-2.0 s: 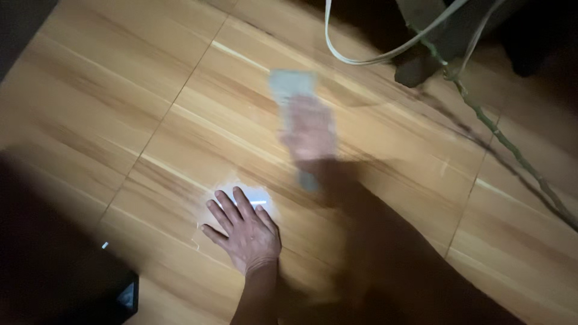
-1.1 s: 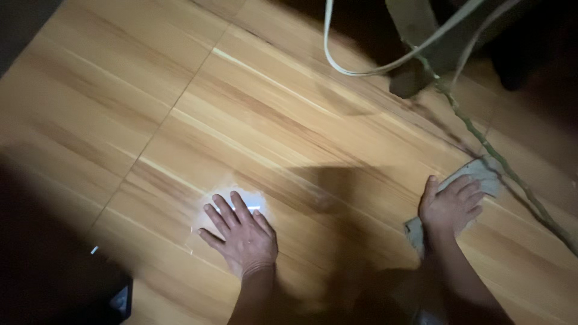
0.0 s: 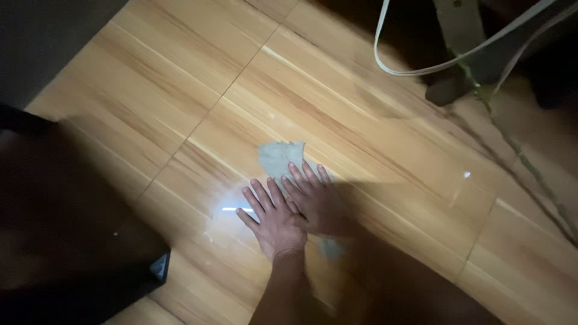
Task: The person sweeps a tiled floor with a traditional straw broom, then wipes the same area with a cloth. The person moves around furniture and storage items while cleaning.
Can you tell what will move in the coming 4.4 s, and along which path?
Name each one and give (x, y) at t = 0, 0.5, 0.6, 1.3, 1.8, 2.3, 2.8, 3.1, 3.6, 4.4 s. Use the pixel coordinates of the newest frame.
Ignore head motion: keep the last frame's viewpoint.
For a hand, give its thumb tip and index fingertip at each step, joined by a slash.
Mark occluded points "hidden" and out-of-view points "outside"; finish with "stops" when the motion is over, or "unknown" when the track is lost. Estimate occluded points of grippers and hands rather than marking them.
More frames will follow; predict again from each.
gray cleaning cloth: (301, 188) (294, 191) (276, 181) (190, 180) (155, 165) (157, 97) (135, 44) (114, 81) (210, 72) (189, 128)
left hand: (290, 201)/(269, 179) (202, 214)/(169, 208) (214, 212)/(168, 207) (222, 205)/(163, 201) (201, 203)/(164, 197) (201, 194)/(164, 187) (207, 196)/(177, 192) (210, 193)/(177, 189) (206, 190)/(170, 188) (214, 194)/(178, 190)
right hand: (286, 216)/(288, 178) (278, 197)/(279, 168) (249, 180)/(250, 153) (175, 208)/(158, 179) (152, 207)/(133, 179) (132, 102)/(136, 71) (105, 37)/(110, 2) (92, 86)/(85, 54) (189, 78)/(198, 43) (178, 140)/(181, 106)

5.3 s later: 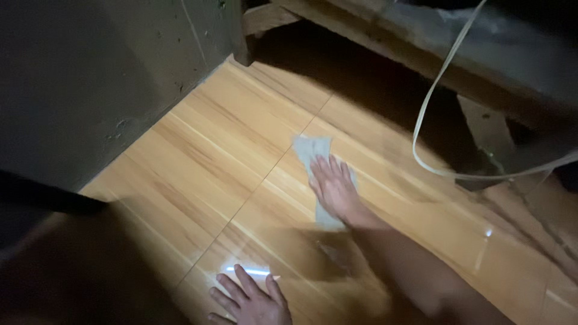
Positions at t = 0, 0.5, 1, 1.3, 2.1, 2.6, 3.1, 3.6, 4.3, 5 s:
gray cleaning cloth: (325, 181) (348, 214) (313, 184) (326, 286) outside outside outside outside outside outside
left hand: (270, 274)/(234, 266) (273, 274)/(239, 265) (271, 272)/(237, 265) (267, 279)/(227, 271) outside outside outside outside outside outside
right hand: (311, 179)/(313, 158) (332, 229)/(333, 205) (294, 194)/(299, 170) outside/(298, 298) outside outside outside outside outside outside

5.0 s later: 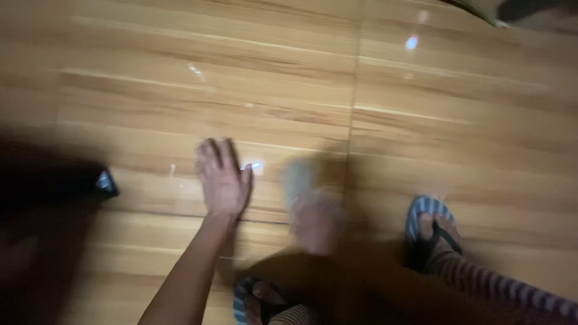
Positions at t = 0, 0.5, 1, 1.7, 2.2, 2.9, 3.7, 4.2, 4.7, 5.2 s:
gray cleaning cloth: (309, 200) (263, 161) (234, 167) (306, 167) (355, 123) (358, 112) (393, 92) (377, 93) (375, 97) (394, 82)
left hand: (251, 164)/(221, 138) (222, 172)/(188, 152) (209, 173)/(175, 155) (280, 151)/(270, 111) (342, 158)/(345, 101) (343, 155)/(321, 92) (345, 154)/(323, 92) (347, 152)/(324, 90) stops
right hand: (288, 221)/(284, 193) (245, 189)/(239, 160) (228, 188)/(220, 160) (298, 172)/(302, 145) (338, 131)/(348, 109) (351, 112)/(353, 96) (376, 93)/(377, 91) (367, 90)/(371, 88) (391, 73)/(407, 65) (400, 62)/(424, 39)

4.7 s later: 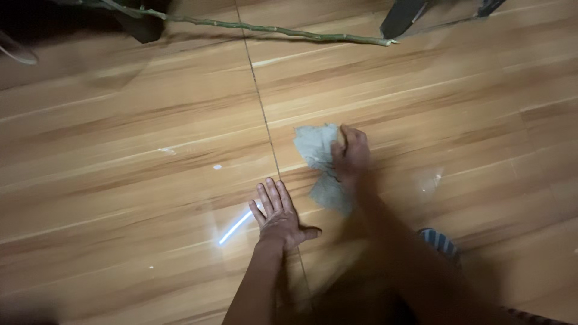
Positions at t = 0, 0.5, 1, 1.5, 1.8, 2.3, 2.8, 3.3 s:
gray cleaning cloth: (327, 167) (336, 152) (338, 150) (336, 152) (334, 158) (328, 170) (320, 167) (348, 164)
left hand: (321, 235)/(277, 181) (323, 236)/(278, 182) (322, 234)/(278, 182) (322, 231)/(278, 181) (321, 233)/(278, 182) (320, 234)/(278, 181) (323, 228)/(278, 180) (326, 224)/(280, 179)
right hand: (332, 142)/(344, 128) (333, 133)/(345, 107) (314, 177)/(329, 153) (312, 182)/(325, 158) (307, 193)/(319, 165) (313, 163)/(328, 137) (299, 164)/(310, 135) (330, 161)/(345, 136)

